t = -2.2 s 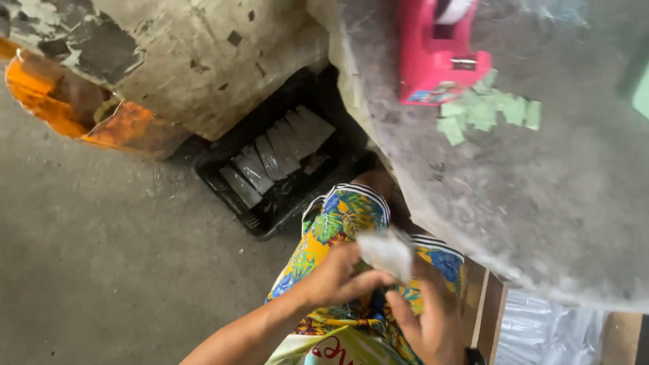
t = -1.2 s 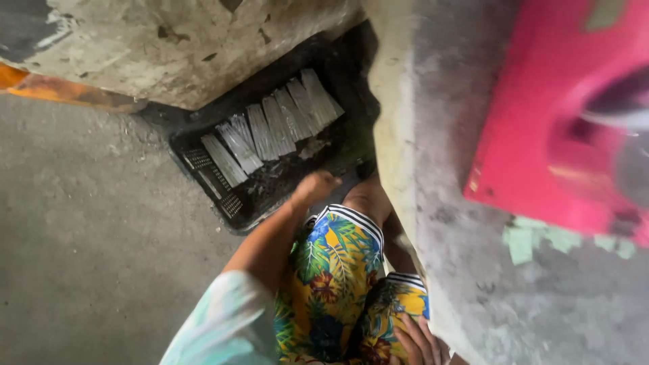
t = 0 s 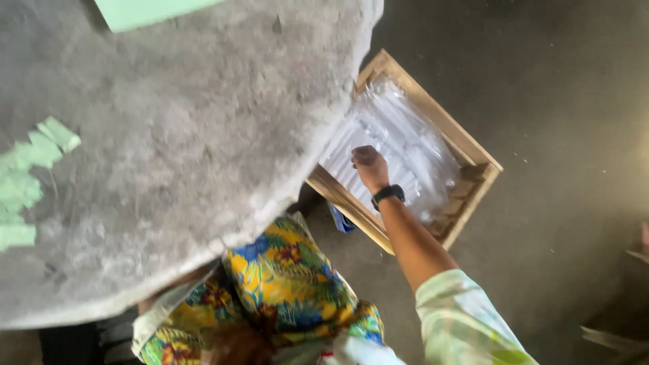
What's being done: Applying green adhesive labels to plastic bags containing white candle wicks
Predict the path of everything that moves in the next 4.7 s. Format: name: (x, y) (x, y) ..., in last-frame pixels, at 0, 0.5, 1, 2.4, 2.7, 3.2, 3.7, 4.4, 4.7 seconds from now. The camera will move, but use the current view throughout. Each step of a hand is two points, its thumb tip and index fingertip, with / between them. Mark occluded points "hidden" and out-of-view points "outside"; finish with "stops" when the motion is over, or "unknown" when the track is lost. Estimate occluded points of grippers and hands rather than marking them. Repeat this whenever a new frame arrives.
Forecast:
clear plastic bag of white candles: hidden hidden (358, 134) (228, 353) outside (193, 223) (155, 201) (222, 364) outside
small green label: (15, 236) (15, 236) (15, 236) (15, 236) (15, 236) (15, 236) (57, 253) (128, 281) (184, 307)
right hand: (355, 154)/(353, 153) (324, 136)/(322, 138) (370, 149)/(376, 151) (230, 331)/(210, 320) outside (155, 243)/(165, 218) (123, 191)/(118, 170) (232, 360)/(199, 346) outside

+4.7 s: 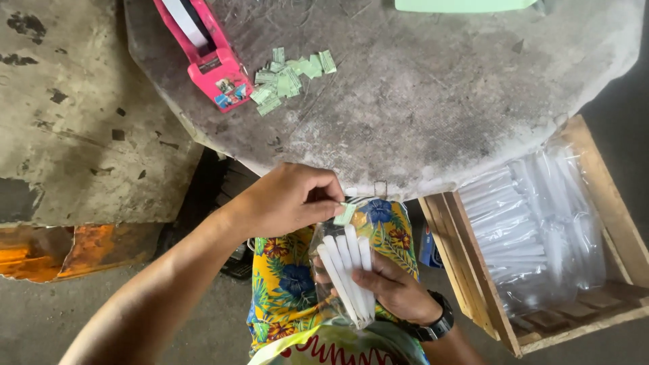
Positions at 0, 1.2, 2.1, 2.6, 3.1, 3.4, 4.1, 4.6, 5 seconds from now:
clear plastic bag of white candles: (347, 272) (348, 281) (346, 283) (345, 283) (358, 257) (365, 190) (375, 155) (358, 115) (341, 129)
small green label: (345, 214) (346, 250) (352, 244) (348, 261) (360, 258) (369, 205) (384, 153) hidden hidden
left hand: (342, 209)/(335, 211) (341, 219)/(334, 239) (342, 252)/(340, 253) (337, 256)/(353, 250) (326, 188)/(318, 149) (366, 231)/(358, 222) (366, 199)/(365, 203) (308, 110)/(307, 108) (321, 148)/(316, 152)
right hand: (351, 273)/(323, 251) (355, 271)/(325, 260) (359, 257)/(335, 242) (368, 261)/(332, 243) (370, 248)/(355, 232) (384, 188)/(374, 174) (397, 133)/(391, 106) (411, 110)/(401, 85) (418, 148)/(420, 114)

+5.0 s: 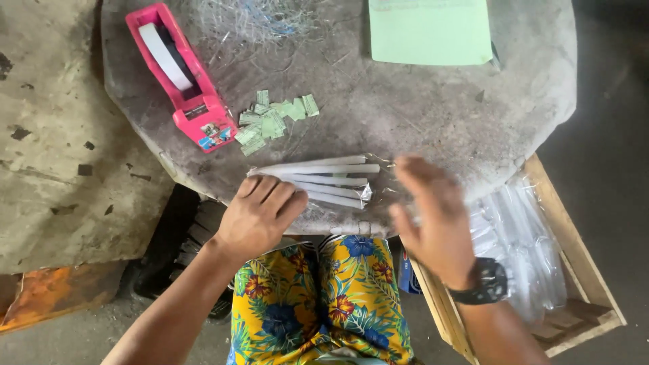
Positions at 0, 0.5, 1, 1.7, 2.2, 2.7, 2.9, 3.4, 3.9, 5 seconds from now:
clear plastic bag of white candles: (319, 180) (313, 179) (307, 182) (307, 181) (306, 182) (311, 178) (308, 178) (304, 186) (299, 191) (308, 189)
left hand: (300, 201)/(295, 202) (300, 206)/(301, 210) (297, 220)/(290, 212) (335, 233)/(316, 194) (340, 232)/(315, 186) (333, 220)/(306, 163) (335, 217)/(307, 160) (333, 217)/(307, 161) (312, 240)/(295, 217) (277, 216)/(276, 219)
right hand: (394, 200)/(394, 169) (345, 200)/(377, 153) (346, 204)/(377, 154) (322, 219)/(318, 165) (338, 193)/(362, 137) (334, 194)/(365, 136) (335, 194)/(358, 136) (334, 198)/(352, 144) (336, 224)/(349, 205) (349, 212)/(349, 212)

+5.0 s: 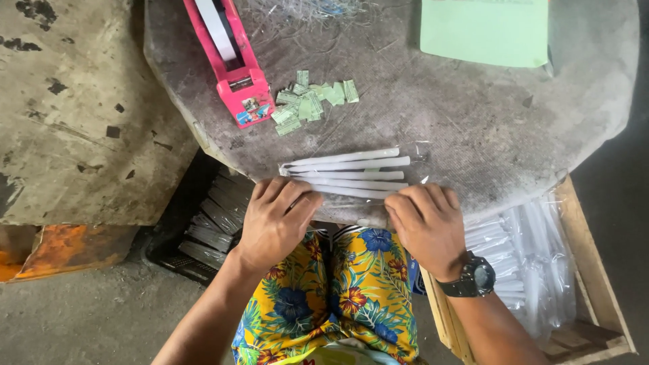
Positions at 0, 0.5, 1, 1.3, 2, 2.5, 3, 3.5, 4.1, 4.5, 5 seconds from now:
clear plastic bag of white candles: (350, 174) (350, 169) (352, 174) (351, 177) (342, 174) (340, 195) (328, 206) (326, 205) (327, 205) (323, 203) (322, 203)
left hand: (318, 198)/(316, 200) (318, 195)/(319, 197) (323, 195)/(321, 198) (318, 191)/(318, 192) (285, 152)/(277, 156) (335, 248)/(309, 193) (232, 165)/(205, 131) (228, 52)/(241, 71) (243, 143)/(238, 144) (273, 207)/(272, 213) (274, 209)/(235, 185)
right hand: (387, 203)/(387, 202) (371, 192)/(376, 191) (375, 200)/(378, 200) (380, 196)/(381, 201) (379, 175)/(364, 151) (367, 197)/(339, 163) (359, 201)/(337, 178) (365, 203)/(337, 174) (358, 198)/(339, 180) (358, 198)/(331, 170) (357, 198)/(328, 167)

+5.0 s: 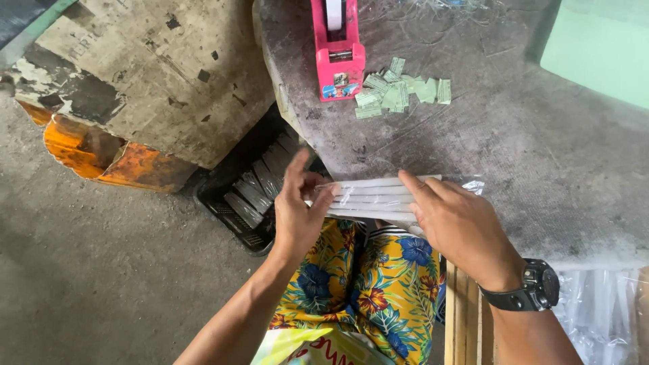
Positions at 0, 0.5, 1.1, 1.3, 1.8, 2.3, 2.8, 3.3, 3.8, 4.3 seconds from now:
clear plastic bag of white candles: (380, 198) (380, 199) (378, 202) (375, 205) (369, 196) (366, 198) (370, 196) (373, 196) (368, 209) (369, 213)
left hand: (331, 189)/(301, 155) (335, 193)/(309, 185) (328, 193)/(332, 207) (335, 215)/(334, 223) (323, 202)/(312, 215) (343, 31)/(340, 57) (347, 95)/(342, 92) (370, 191)/(367, 193) (357, 207)/(341, 182) (360, 210)/(358, 199)
right hand: (418, 204)/(398, 164) (417, 203)/(397, 164) (418, 202)/(394, 168) (415, 213)/(398, 174) (400, 204)/(393, 169) (397, 204)/(390, 171) (395, 204)/(390, 180) (398, 200)/(383, 170) (392, 205)/(376, 186) (391, 210)/(368, 188)

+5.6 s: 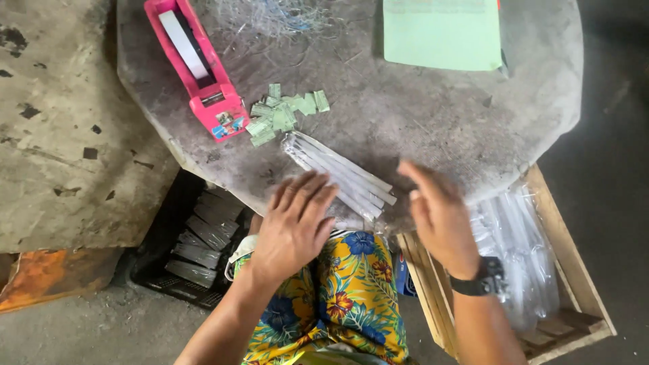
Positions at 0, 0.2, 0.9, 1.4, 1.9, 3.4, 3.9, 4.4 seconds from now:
clear plastic bag of white candles: (340, 175) (337, 169) (331, 173) (332, 162) stops
left hand: (336, 217)/(334, 185) (336, 205)/(349, 189) (321, 227)/(326, 226) (322, 208)/(320, 212) (328, 212)/(323, 214) (327, 208)/(323, 212) (335, 213)/(327, 214) (324, 213)/(329, 196)
right hand: (418, 195)/(404, 162) (382, 212)/(376, 184) (351, 230)/(348, 205) (328, 218)/(337, 224) (331, 224)/(336, 213) (334, 208)/(340, 209) (342, 201)/(347, 197) (332, 213)/(341, 212)

